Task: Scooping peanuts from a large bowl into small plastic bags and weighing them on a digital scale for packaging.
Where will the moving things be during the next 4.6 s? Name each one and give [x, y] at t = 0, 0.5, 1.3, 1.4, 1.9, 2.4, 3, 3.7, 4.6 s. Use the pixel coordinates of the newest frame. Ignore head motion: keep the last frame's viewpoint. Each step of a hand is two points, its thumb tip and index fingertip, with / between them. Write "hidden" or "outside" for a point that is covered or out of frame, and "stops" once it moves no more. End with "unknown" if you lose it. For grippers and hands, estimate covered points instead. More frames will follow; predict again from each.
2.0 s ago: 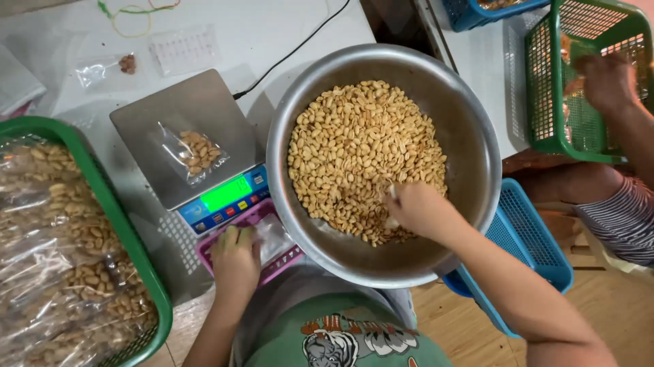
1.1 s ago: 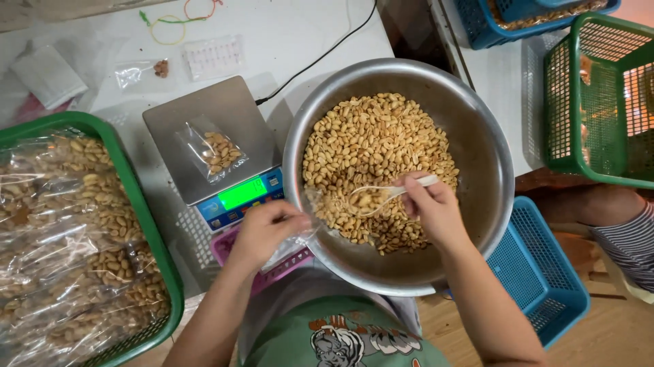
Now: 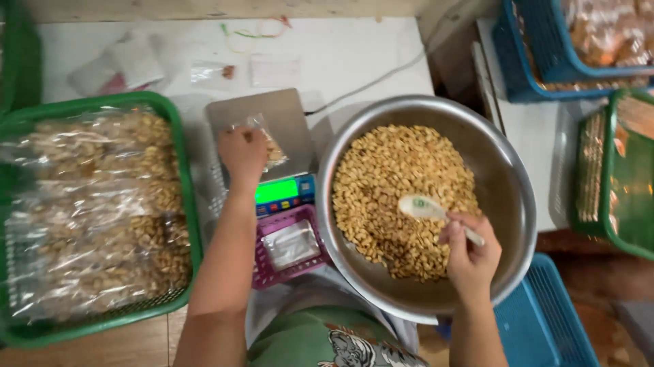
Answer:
white plastic spoon: [437, 215] [424, 216] [404, 227] [395, 224] [380, 208] [423, 224] [433, 234] [381, 224] [394, 228]
small clear plastic bag: [262, 143] [81, 161] hidden hidden hidden hidden hidden hidden hidden
small clear plastic bag: [270, 153] [267, 154] [267, 154] [267, 154] [267, 154] [267, 154] [267, 154] [253, 134] [309, 197]
small clear plastic bag: hidden hidden hidden hidden hidden [326, 220] [395, 228] [266, 161] [265, 164]
left hand: [256, 129]/[253, 132] [78, 157]/[65, 167] [278, 229]/[279, 221] [292, 234]/[292, 223] [293, 225]/[293, 224] [332, 226]/[329, 199] [397, 241]/[402, 217] [268, 137]/[248, 129] [324, 221]/[300, 167]
right hand: [459, 222]/[452, 214] [440, 219]/[437, 214] [402, 220]/[410, 228] [396, 219]/[404, 231] [393, 195]/[387, 197] [447, 218]/[434, 219] [437, 234]/[427, 233] [381, 224]/[381, 221] [407, 220]/[401, 221]

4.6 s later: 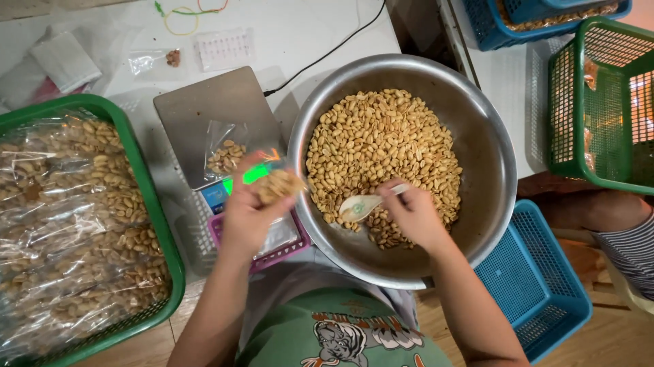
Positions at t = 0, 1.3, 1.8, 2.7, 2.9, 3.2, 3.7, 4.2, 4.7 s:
white plastic spoon: [372, 202] [362, 197] [363, 193] [362, 178] [369, 184] [378, 190] [376, 190] [402, 180] [416, 170]
small clear plastic bag: [276, 185] [6, 118] outside hidden hidden hidden hidden hidden hidden
small clear plastic bag: hidden hidden hidden hidden hidden [271, 221] [253, 210] [330, 201] [329, 184]
left hand: [295, 207]/[260, 154] outside outside [260, 220]/[260, 218] [248, 224]/[259, 214] [269, 225]/[269, 206] [238, 204]/[248, 211] [313, 204]/[314, 204] [334, 185]/[338, 177]
right hand: [384, 192]/[378, 194] [372, 197]/[369, 189] [374, 198]/[372, 191] [368, 167]/[361, 172] [384, 172]/[374, 177] [397, 179]/[385, 182] [397, 179]/[386, 182] [428, 169]/[414, 171] [432, 198]/[422, 192]

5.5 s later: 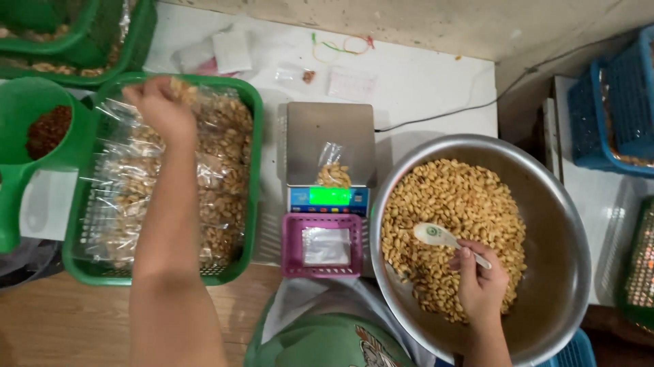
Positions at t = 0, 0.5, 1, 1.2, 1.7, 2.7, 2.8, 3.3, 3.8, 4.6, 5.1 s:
white plastic spoon: [449, 242] [444, 270] [432, 233] [433, 235] [461, 252] [506, 244] [485, 243] [437, 249] [448, 272] [450, 290] [455, 265]
small clear plastic bag: [332, 168] [332, 168] [332, 168] [332, 168] [332, 168] [332, 168] [332, 168] [364, 135] [430, 235] [441, 264] [348, 166]
small clear plastic bag: hidden hidden hidden hidden [401, 238] [389, 201] [352, 175] [381, 166] stops
left hand: [163, 86]/[151, 84] [204, 95]/[185, 91] [329, 237]/[328, 230] [332, 234]/[337, 230] [380, 238]/[380, 233] [383, 188]/[387, 191] [346, 163]/[345, 164] [342, 135]/[312, 101] [431, 245]/[433, 223] [444, 249]/[447, 249] [348, 152]/[345, 157]
right hand: [466, 250]/[461, 244] [444, 258]/[458, 283] [435, 222]/[429, 228] [451, 229]/[441, 231] [488, 249]/[473, 249] [528, 267]/[514, 257] [508, 258]/[497, 249] [450, 253]/[442, 248] [450, 266]/[449, 255] [451, 283]/[451, 257] [461, 263]/[462, 240]

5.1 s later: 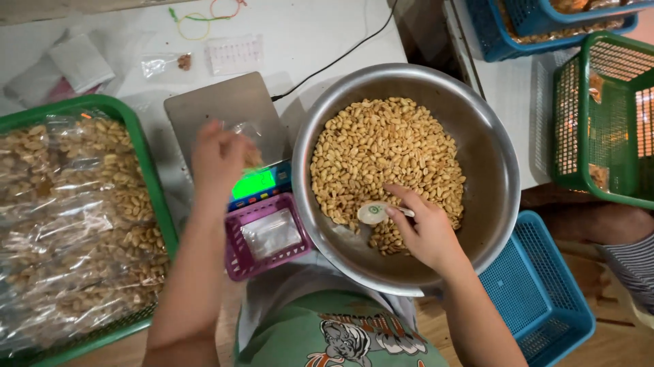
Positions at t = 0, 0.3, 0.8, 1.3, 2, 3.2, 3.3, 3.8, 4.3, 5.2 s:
white plastic spoon: [382, 212] [364, 214] [365, 218] [377, 229] [391, 221] [388, 218] [380, 219] [353, 188] [384, 198] [391, 197]
small clear plastic bag: [245, 151] [44, 144] stops
small clear plastic bag: [243, 138] [200, 115] [312, 162] [367, 207] [330, 189] [238, 155] stops
small clear plastic bag: hidden hidden hidden hidden hidden hidden hidden hidden [280, 211] [343, 209]
left hand: [241, 135]/[245, 141] [202, 109]/[199, 108] [317, 161]/[297, 139] [362, 208]/[372, 179] [326, 182]/[332, 177] [51, 118]/[6, 122] [133, 138]/[127, 146] [268, 223]/[267, 222] [282, 213]/[277, 199] [336, 209]/[336, 201]
right hand: [387, 208]/[382, 185] [369, 211]/[362, 191] [366, 215]/[362, 199] [381, 224]/[368, 206] [401, 219]/[397, 188] [385, 207]/[408, 229] [377, 205]/[392, 223] [363, 172]/[355, 181] [404, 185]/[393, 190] [415, 186]/[403, 189]

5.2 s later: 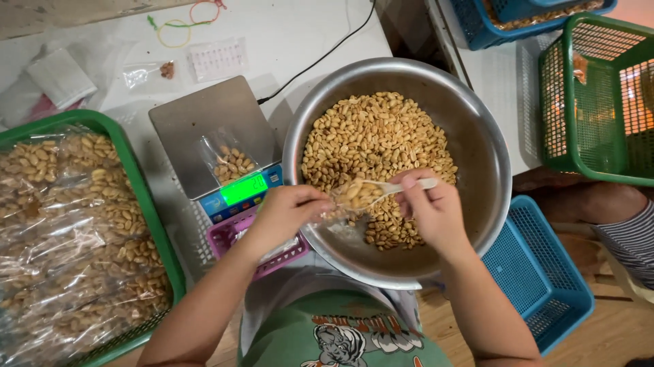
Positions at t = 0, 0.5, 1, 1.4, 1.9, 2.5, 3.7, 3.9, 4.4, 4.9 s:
white plastic spoon: [384, 190] [425, 168] [363, 193] [361, 207] [381, 223] [384, 233] [361, 219] [360, 221] [376, 222] [389, 223]
small clear plastic bag: [229, 160] [229, 160] [175, 122] [284, 155] [353, 212] [360, 212] [217, 153] stops
small clear plastic bag: [337, 205] [301, 170] [223, 158] [223, 158] [223, 158] [223, 158] [171, 110] [217, 113] [352, 192] [356, 224]
left hand: [330, 206]/[330, 198] [308, 169]/[309, 171] [185, 117]/[173, 118] [265, 130]/[265, 132] [360, 205]/[366, 199] [375, 207]/[376, 198] [176, 117]/[176, 113] [199, 117]/[137, 90] [356, 202]/[351, 170] [373, 203]/[372, 211]
right hand: [408, 177]/[396, 181] [446, 184]/[434, 175] [378, 189]/[368, 185] [368, 197]/[364, 196] [375, 213]/[365, 204] [381, 223]/[372, 211] [362, 208]/[356, 185] [360, 211]/[353, 189] [379, 217]/[369, 201] [377, 221]/[370, 196]

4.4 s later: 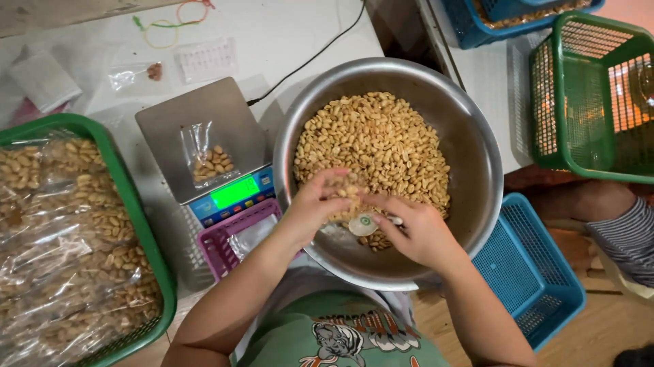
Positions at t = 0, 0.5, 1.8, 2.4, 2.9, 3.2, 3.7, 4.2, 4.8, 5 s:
white plastic spoon: [370, 223] [383, 224] [344, 215] [364, 214] [393, 179] [365, 191] [349, 202] [353, 203] [345, 197] [339, 175]
small clear plastic bag: [208, 156] [208, 156] [251, 163] [286, 194] [316, 195] [219, 149] [209, 150] stops
small clear plastic bag: [345, 194] [350, 226] [201, 147] [201, 147] [201, 147] [190, 134] outside outside hidden hidden
left hand: [350, 203]/[345, 171] [366, 205]/[366, 212] [262, 180]/[226, 140] [301, 214]/[277, 157] [318, 204]/[312, 177] [198, 127]/[199, 135] outside [46, 151]/[24, 153] [258, 233]/[255, 222] [263, 241]/[256, 224]
right hand: [373, 219]/[362, 202] [371, 222]/[364, 197] [347, 209]/[345, 208] [382, 200]/[372, 208] [406, 202]/[400, 196] [380, 200]/[373, 198] [363, 205]/[357, 199] [366, 207]/[361, 200] [345, 179]/[348, 195] [347, 163]/[338, 169]

